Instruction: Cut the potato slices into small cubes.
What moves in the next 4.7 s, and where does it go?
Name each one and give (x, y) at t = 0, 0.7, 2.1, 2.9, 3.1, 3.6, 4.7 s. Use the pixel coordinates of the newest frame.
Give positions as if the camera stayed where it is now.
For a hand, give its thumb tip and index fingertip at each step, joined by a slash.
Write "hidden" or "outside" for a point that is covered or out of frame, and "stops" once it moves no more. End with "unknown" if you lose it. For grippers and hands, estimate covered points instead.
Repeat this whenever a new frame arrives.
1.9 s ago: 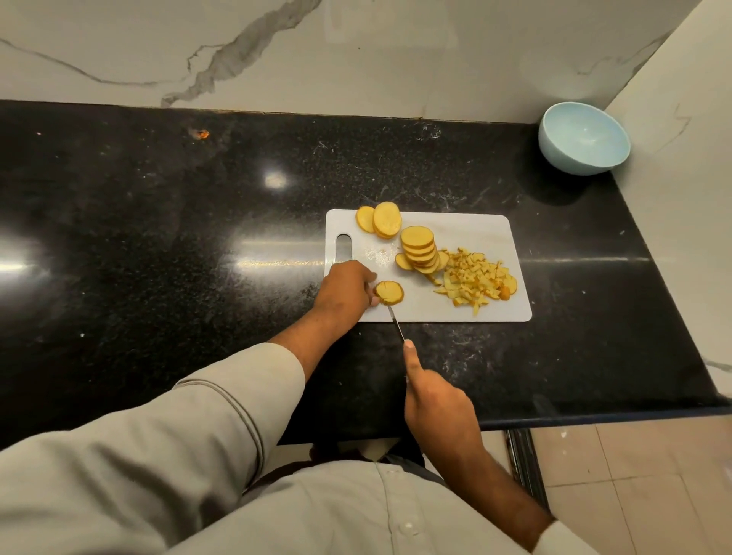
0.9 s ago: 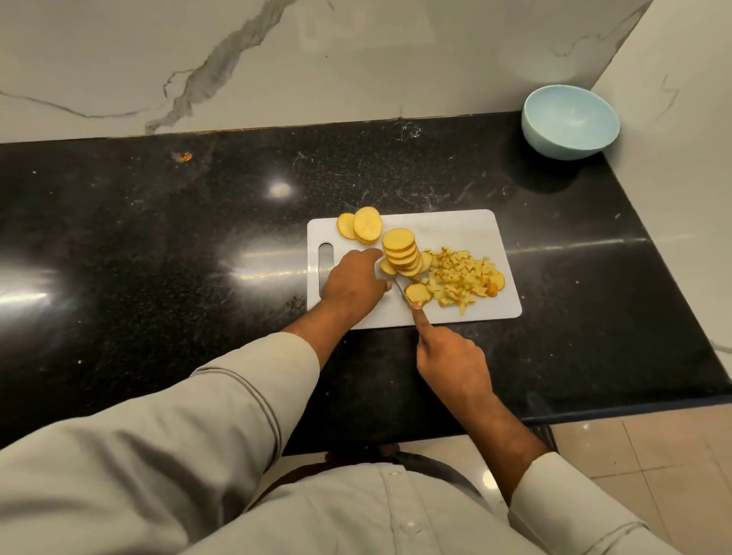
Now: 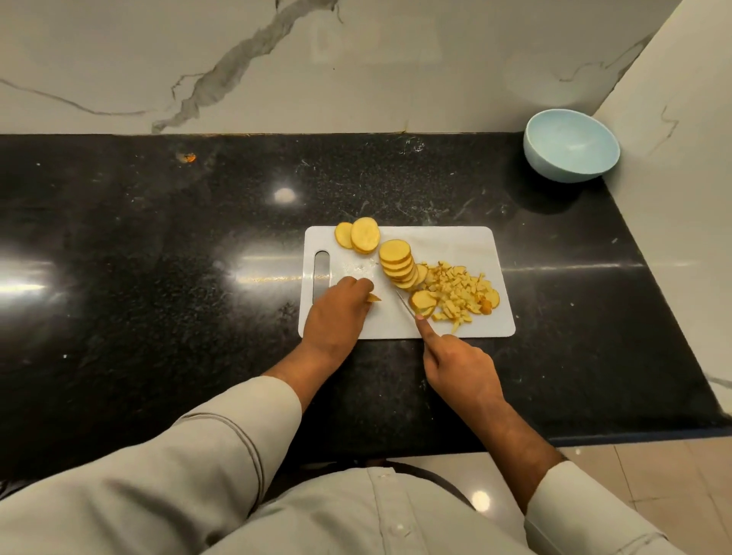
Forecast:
small kitchen knife: (413, 312) (401, 321) (373, 296) (397, 335) (381, 306) (369, 297) (369, 300)
left hand: (367, 300)/(367, 294) (373, 312)/(373, 299) (363, 306)/(369, 312) (358, 307)/(366, 306) (362, 307)/(366, 309) (362, 305)/(367, 309) (361, 305)/(361, 314)
right hand: (424, 343)/(421, 304) (402, 336)/(408, 304) (386, 325)/(383, 293) (408, 366)/(408, 327) (397, 344)/(391, 297) (386, 336)/(379, 292) (390, 340)/(381, 294)

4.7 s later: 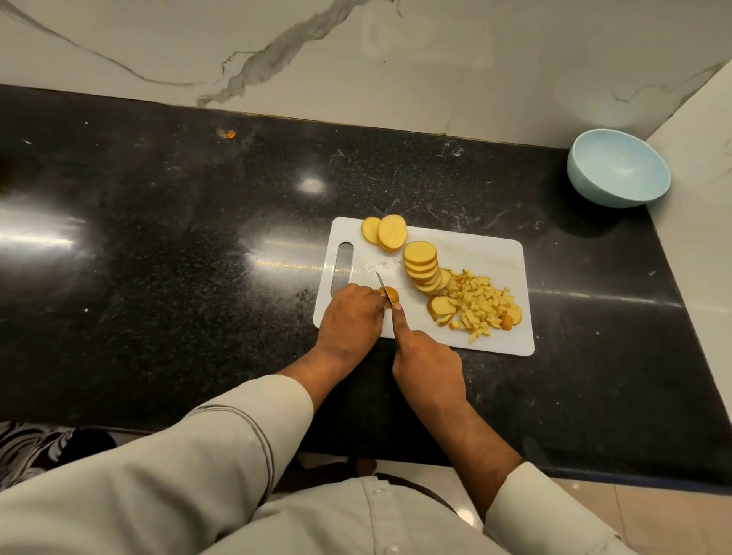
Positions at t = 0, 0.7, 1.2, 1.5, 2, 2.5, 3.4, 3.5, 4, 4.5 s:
small kitchen knife: (388, 298) (385, 302) (389, 307) (407, 333) (421, 319) (408, 309) (407, 309) (406, 309) (403, 303) (393, 285)
left hand: (380, 302)/(378, 311) (382, 303)/(380, 311) (381, 304)/(379, 312) (380, 304)/(379, 304) (378, 297)/(401, 292) (388, 293)/(379, 290) (387, 294)/(389, 287) (387, 295)/(387, 292) (390, 291)/(388, 294) (387, 285)/(384, 289)
right hand: (404, 341)/(401, 294) (396, 344)/(393, 297) (403, 346)/(397, 299) (423, 375)/(421, 328) (428, 357)/(434, 313) (418, 342)/(420, 300) (412, 345)/(418, 302) (412, 344)/(419, 302) (410, 339)/(417, 298) (402, 324)/(403, 278)

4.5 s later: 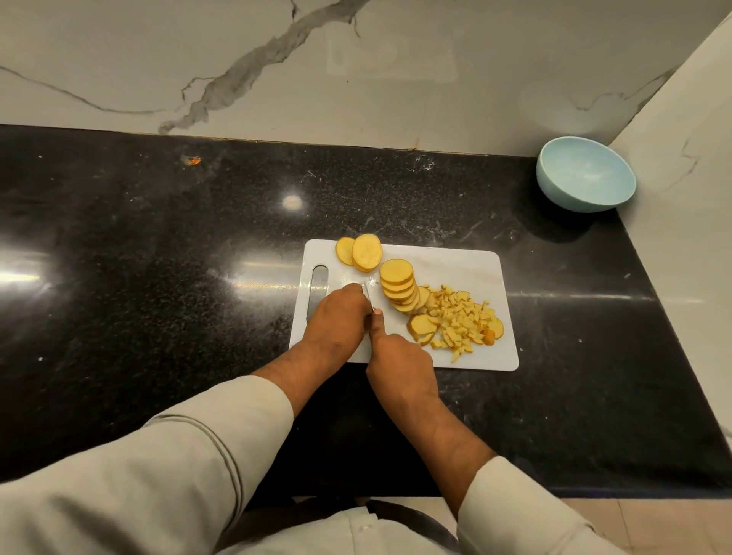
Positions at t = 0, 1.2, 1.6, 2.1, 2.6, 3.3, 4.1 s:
small kitchen knife: (371, 307) (372, 321) (367, 310) (384, 348) (367, 316) (371, 345) (439, 352)
small brown-skinned potato end piece: hidden (373, 315) (370, 310) (370, 312) (369, 313) (369, 313) (417, 334)
left hand: (365, 307)/(362, 311) (363, 314)/(360, 316) (362, 309)/(359, 311) (358, 313)/(361, 309) (360, 314)/(358, 316) (362, 313)/(357, 312) (419, 328)/(408, 325)
right hand: (383, 347)/(381, 298) (378, 362)/(382, 311) (378, 352)/(377, 299) (398, 391)/(397, 339) (372, 363)/(378, 312) (383, 396)/(383, 341) (442, 394)/(451, 350)

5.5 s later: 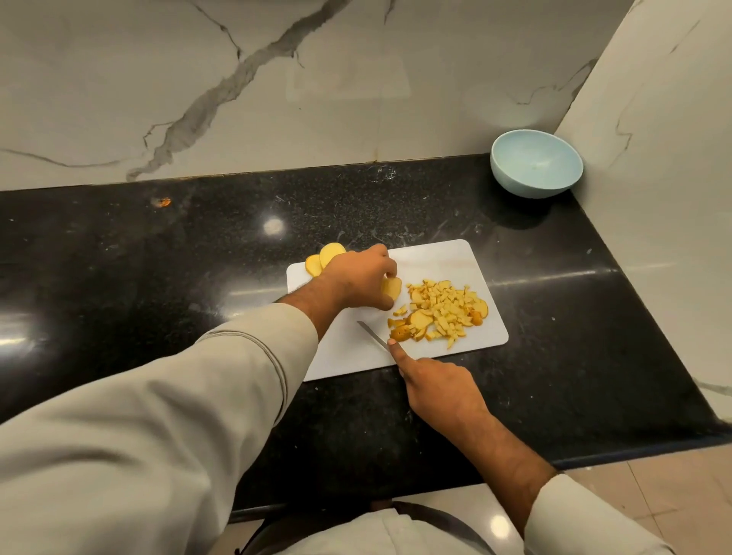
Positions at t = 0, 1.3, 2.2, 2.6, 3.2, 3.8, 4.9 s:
small kitchen knife: (382, 342) (394, 343) (370, 338) (360, 321) (380, 362) (368, 332) (384, 379)
oval tan potato end slice: (391, 288) (358, 341) (367, 332) stops
left hand: (395, 301)/(394, 271) (358, 356)/(357, 323) (363, 331)/(357, 327) (355, 331)/(357, 329) (361, 336)/(358, 323) (357, 329)/(360, 333) (355, 335)/(353, 323)
right hand: (404, 366)/(391, 327) (407, 368)/(403, 329) (379, 370)/(375, 327) (377, 357)/(366, 315) (398, 406)/(390, 358) (383, 365)/(379, 319) (401, 429)/(396, 374)

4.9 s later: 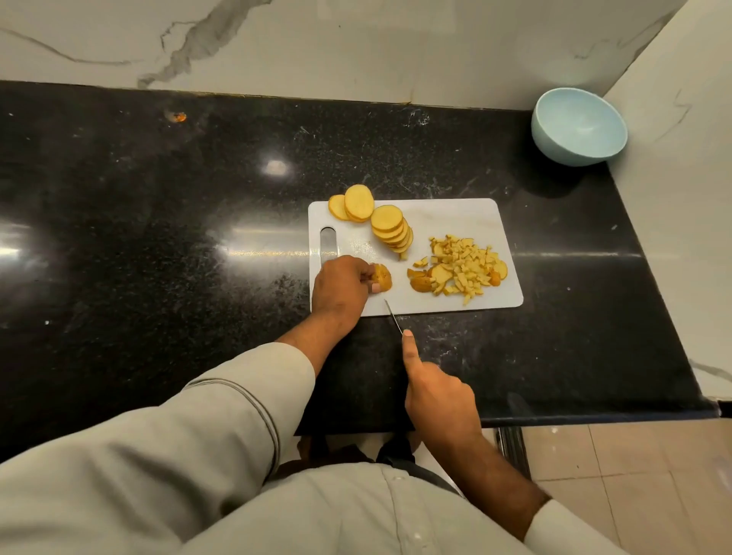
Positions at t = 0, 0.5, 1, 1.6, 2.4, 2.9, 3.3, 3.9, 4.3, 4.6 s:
small kitchen knife: (399, 326) (382, 286) (378, 277) (389, 299) (377, 282) (388, 317) (425, 301) (407, 293) (389, 281) (385, 277)
left hand: (374, 281)/(373, 270) (373, 282)/(374, 285) (372, 280)/(367, 292) (367, 276)/(368, 282) (362, 281)/(365, 290) (365, 277)/(364, 280) (400, 263)/(380, 264) (371, 276)/(370, 273) (373, 268)/(375, 268) (373, 268)/(369, 271)
right hand: (411, 374)/(413, 322) (388, 309)/(393, 282) (388, 313)/(390, 274) (395, 324)/(399, 294) (385, 317)/(388, 278) (399, 355)/(398, 314) (430, 327)/(436, 295) (411, 316)/(418, 284) (397, 321)/(399, 276) (392, 314)/(393, 265)

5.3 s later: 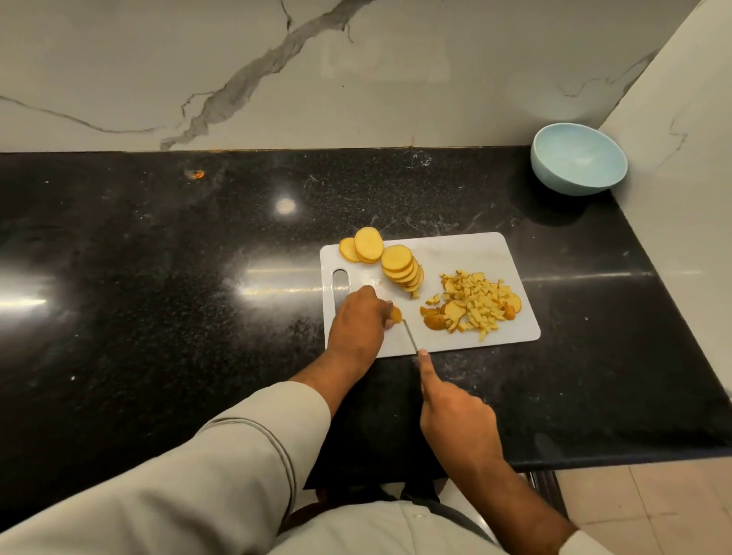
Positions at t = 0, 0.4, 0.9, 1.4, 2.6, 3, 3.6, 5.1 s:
small kitchen knife: (414, 344) (394, 319) (388, 307) (403, 339) (409, 361) (392, 326) (392, 346) (389, 353)
left hand: (387, 311)/(384, 311) (383, 309)/(383, 314) (382, 310)/(381, 316) (379, 318)/(378, 311) (380, 315)/(378, 315) (377, 318)/(375, 318) (376, 315)/(374, 316) (371, 315)/(372, 319)
right hand: (427, 386)/(428, 337) (405, 360)/(407, 311) (399, 352)/(399, 302) (416, 379)/(417, 330) (417, 389)/(419, 358) (400, 352)/(402, 319) (405, 381)/(404, 348) (400, 391)/(399, 353)

